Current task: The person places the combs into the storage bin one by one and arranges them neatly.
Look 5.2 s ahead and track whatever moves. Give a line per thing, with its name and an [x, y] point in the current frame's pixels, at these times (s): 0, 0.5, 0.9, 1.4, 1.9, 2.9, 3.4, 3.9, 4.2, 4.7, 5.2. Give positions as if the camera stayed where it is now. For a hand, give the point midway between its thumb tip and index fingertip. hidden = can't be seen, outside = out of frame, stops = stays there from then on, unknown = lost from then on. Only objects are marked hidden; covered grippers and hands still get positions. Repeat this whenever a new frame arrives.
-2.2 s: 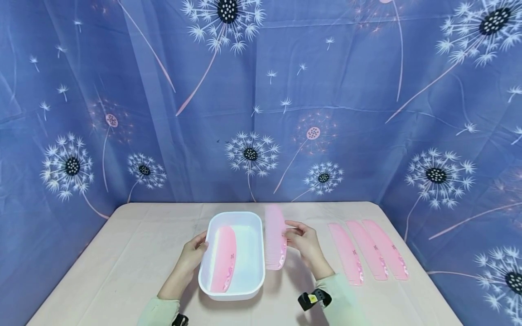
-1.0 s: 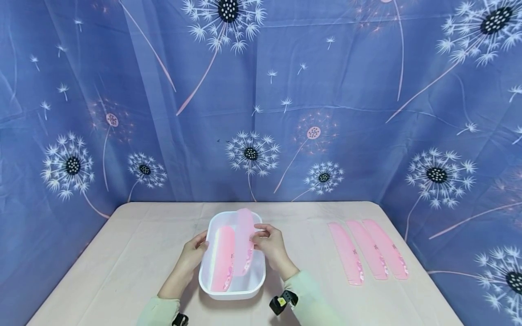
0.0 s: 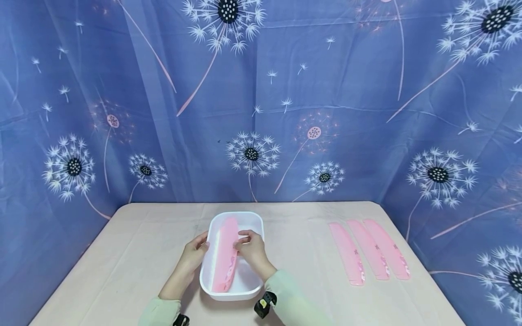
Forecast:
right hand: [239, 240] [236, 244] [235, 245] [236, 246] [240, 237] [269, 220] [289, 218] [310, 221] [323, 223] [339, 230] [353, 239]

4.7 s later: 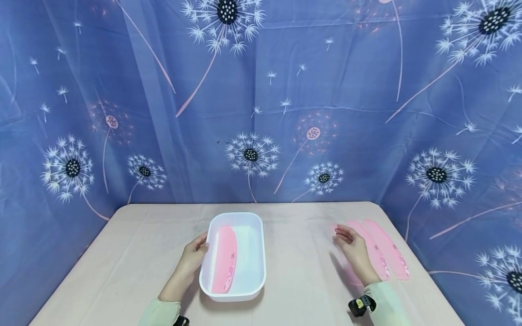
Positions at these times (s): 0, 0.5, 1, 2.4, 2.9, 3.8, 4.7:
pink plastic comb: [344, 255] [344, 255] [344, 255] [345, 252] [342, 253] [327, 248] [306, 245]
right hand: [338, 231] [352, 239] [353, 242] [350, 245] [353, 243] [338, 237] [318, 233]

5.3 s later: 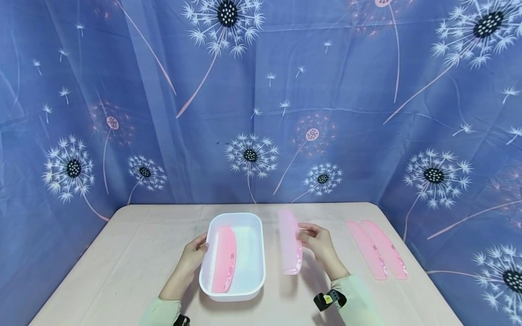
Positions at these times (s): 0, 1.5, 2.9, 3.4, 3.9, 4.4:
pink plastic comb: [290, 243] [259, 246] [257, 249] [245, 261] stops
right hand: [301, 231] [269, 234] [267, 239] [269, 239] [287, 229] [321, 219]

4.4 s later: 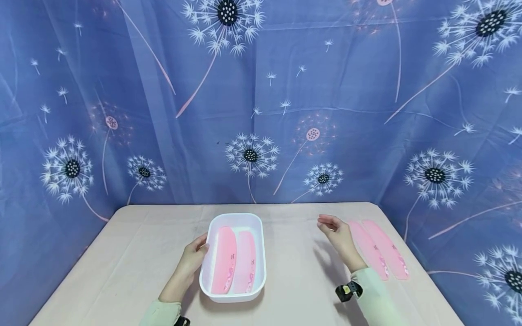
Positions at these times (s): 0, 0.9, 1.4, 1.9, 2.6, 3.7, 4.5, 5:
right hand: [321, 220] [363, 226] [373, 234] [377, 241] [375, 244] stops

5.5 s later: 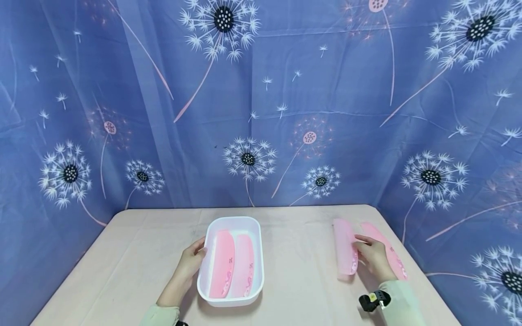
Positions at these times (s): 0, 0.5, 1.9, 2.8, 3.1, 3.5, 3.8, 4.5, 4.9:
pink plastic comb: [346, 247] [333, 244] [293, 243] [270, 248] [266, 249] [263, 252] [259, 254] [245, 265] [245, 265]
right hand: [358, 241] [345, 238] [304, 236] [281, 239] [277, 241] [272, 242] [269, 243] [265, 245] [277, 239]

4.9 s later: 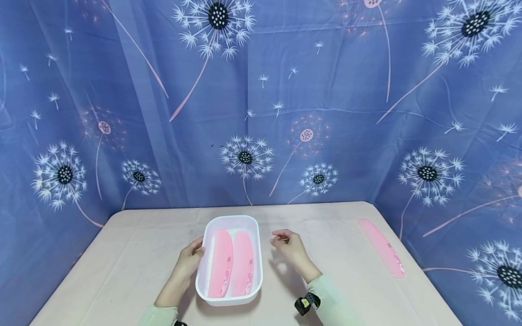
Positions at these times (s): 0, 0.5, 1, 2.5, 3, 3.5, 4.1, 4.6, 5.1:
right hand: [275, 238] [299, 225] [325, 220] [395, 235] [394, 242] [391, 245] [387, 247] [385, 246] [387, 241]

